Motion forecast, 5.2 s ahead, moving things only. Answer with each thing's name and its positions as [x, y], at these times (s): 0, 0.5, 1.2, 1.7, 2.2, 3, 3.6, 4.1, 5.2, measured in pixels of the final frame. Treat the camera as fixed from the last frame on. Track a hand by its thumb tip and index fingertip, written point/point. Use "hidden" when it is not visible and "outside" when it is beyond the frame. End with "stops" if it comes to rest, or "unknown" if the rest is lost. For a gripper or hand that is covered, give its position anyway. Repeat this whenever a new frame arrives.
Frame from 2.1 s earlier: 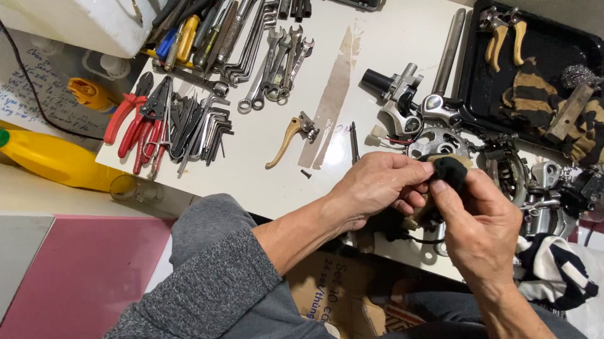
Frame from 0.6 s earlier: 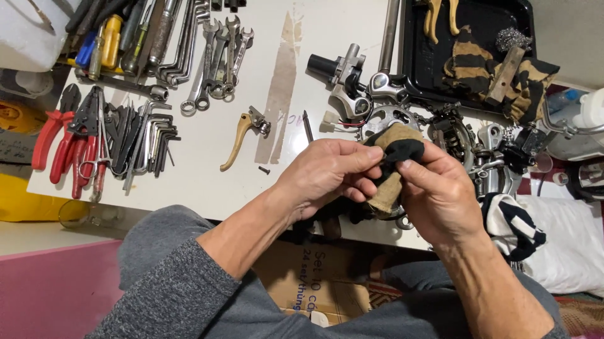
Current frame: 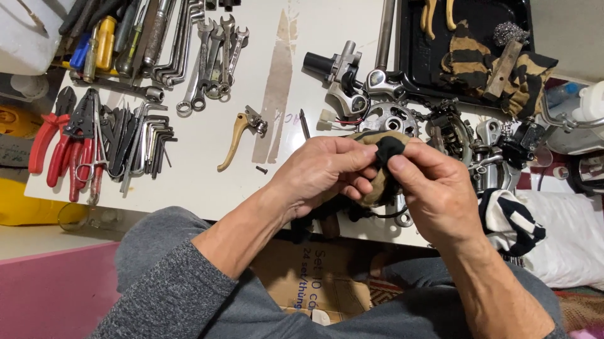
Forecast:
black and tan striped rag: [379, 169] [384, 171] [368, 170] [361, 165] stops
gold brake lever: [237, 134] [237, 134] [237, 134] [242, 120] [242, 119] [246, 125] [249, 130] [247, 129] [243, 127]
small metal clamp band: [261, 128] [261, 128] [261, 128] [261, 128] [261, 128] [248, 117] [236, 107] [229, 107] [219, 113]
left hand: [375, 149]/[379, 161] [379, 151]/[382, 163] [350, 137]/[349, 141] [253, 150]/[247, 160] [265, 153]/[254, 156] [256, 123]/[258, 129] [234, 113]/[237, 108] [229, 109]/[229, 100] [219, 121]/[216, 110]
right hand: [395, 160]/[381, 149] [398, 153]/[392, 144] [423, 142]/[430, 135] [420, 137]/[428, 134] [416, 142]/[424, 134] [413, 145]/[423, 135] [409, 142]/[412, 135] stops

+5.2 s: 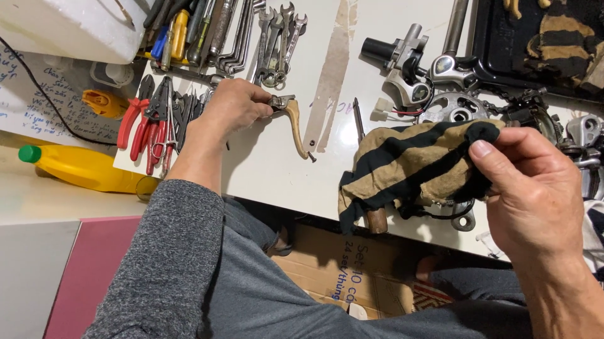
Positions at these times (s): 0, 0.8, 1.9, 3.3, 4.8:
black and tan striped rag: [415, 165] [414, 165] [419, 164] [447, 183] [449, 184]
small metal clamp band: [272, 104] [267, 104] [331, 89] [446, 145] [466, 147]
left hand: [271, 111]/[270, 100] [265, 113]/[264, 106] [323, 106]/[329, 95] [439, 154]/[441, 134] [452, 165]/[471, 138]
right hand: [478, 145]/[484, 137] [474, 147]/[481, 137] [484, 145]/[484, 137] [473, 161]/[485, 118] [469, 157]/[478, 148]

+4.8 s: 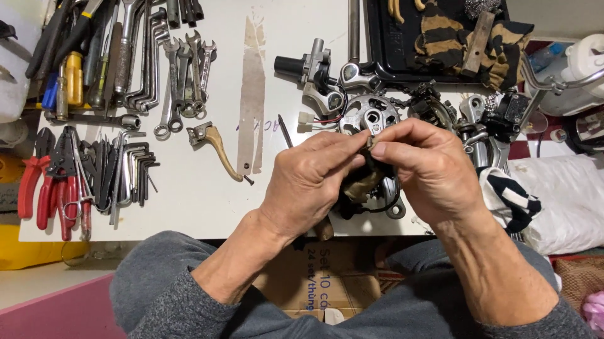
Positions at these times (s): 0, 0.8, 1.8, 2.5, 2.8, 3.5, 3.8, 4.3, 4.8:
black and tan striped rag: [363, 179] [365, 181] [363, 180] [362, 172] [366, 172] [370, 186] [367, 171] [364, 149] [360, 154]
small metal clamp band: [369, 143] [371, 146] [371, 146] [361, 144] [362, 146] [366, 151] [361, 154] [353, 159] [350, 156]
left hand: [361, 161]/[369, 136] [365, 165]/[374, 140] [364, 158]/[375, 134] [351, 142]/[364, 130] [359, 151]/[361, 135] [364, 159]/[370, 149] [351, 139]/[360, 146] [355, 146]/[362, 155] [351, 139]/[361, 144]
right hand: [374, 151]/[380, 142] [379, 153]/[377, 146] [379, 150]/[375, 144] [378, 135]/[384, 128] [378, 140]/[385, 129] [378, 148]/[383, 139] [389, 135]/[395, 122] [367, 146]/[361, 136] [369, 148]/[363, 134]

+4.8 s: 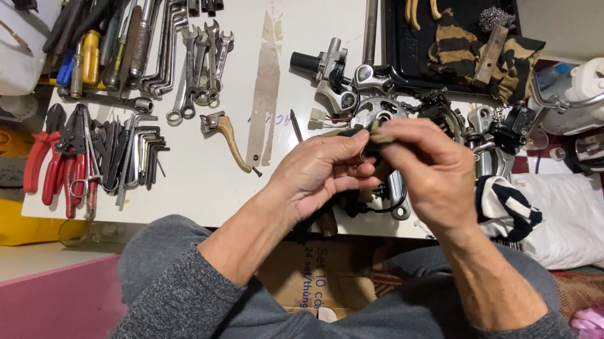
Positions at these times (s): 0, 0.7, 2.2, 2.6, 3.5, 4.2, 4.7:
black and tan striped rag: [376, 151] [382, 150] [383, 153] [384, 155] [397, 139] [389, 150] [391, 156]
small metal clamp band: [365, 153] [366, 154] [368, 159] [369, 158] [376, 138] [372, 159] [371, 146]
left hand: [368, 136]/[376, 142] [371, 141]/[377, 150] [373, 150]/[372, 152] [375, 146]/[377, 148] [370, 133]/[383, 142] [375, 145]/[377, 157] [368, 139]/[378, 130]
right hand: [385, 146]/[381, 132] [393, 145]/[379, 139] [384, 156]/[386, 150] [386, 152]/[387, 143] [428, 130]/[445, 115] [391, 152]/[397, 142] [405, 140]/[404, 124]

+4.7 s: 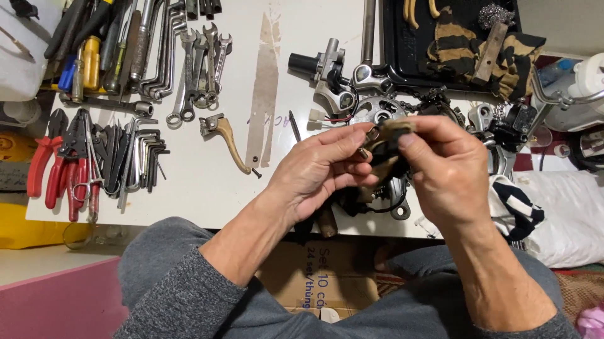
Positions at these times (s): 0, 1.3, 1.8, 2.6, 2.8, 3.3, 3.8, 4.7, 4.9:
black and tan striped rag: [387, 155] [376, 146] [377, 161] [373, 181] [377, 190] [362, 184] [370, 150] [368, 159] [362, 181]
small metal clamp band: [367, 145] [368, 155] [370, 159] [370, 167] [374, 169] [367, 162] [360, 148] [361, 155] [362, 157]
left hand: [363, 138]/[375, 129] [369, 142]/[379, 130] [369, 148]/[378, 134] [373, 152]/[377, 138] [376, 152]/[386, 139] [366, 147]/[372, 137] [356, 131]/[364, 128] [362, 143]/[366, 133] [361, 140]/[370, 125]
right hand: [401, 138]/[400, 123] [381, 139]/[381, 134] [385, 140]/[380, 139] [386, 160]/[386, 143] [388, 161]/[387, 133] [376, 155]/[388, 128] [374, 142]/[372, 130] [380, 145]/[370, 138] [373, 150]/[374, 137]

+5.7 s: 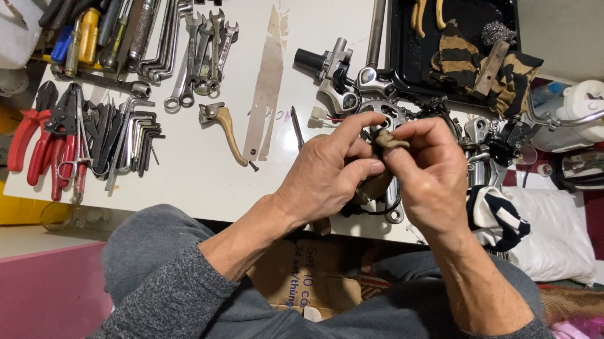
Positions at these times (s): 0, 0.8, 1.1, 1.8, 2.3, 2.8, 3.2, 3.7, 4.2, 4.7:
black and tan striped rag: [377, 174] [388, 172] [392, 161] [385, 169] [390, 169] [399, 175] [392, 175] [404, 161] [420, 146] [388, 156]
small metal clamp band: hidden hidden hidden hidden [390, 152] [392, 167] [391, 157] [390, 144] [392, 145] hidden
left hand: [378, 163]/[387, 119] [387, 173]/[396, 131] [388, 162]/[388, 156] [377, 168]/[378, 172] [388, 165]/[390, 159] [387, 164]/[389, 173] [381, 156]/[385, 165] [379, 155]/[384, 157] [384, 156]/[389, 157] [385, 166]/[382, 174]
right hand: [388, 147]/[396, 130] [397, 142]/[397, 127] [411, 136]/[414, 125] [406, 143]/[400, 132] [409, 136]/[406, 128] [413, 138]/[411, 134] [399, 145]/[399, 141] [417, 158]/[424, 111] [440, 134]/[443, 106] [393, 149]/[398, 148]

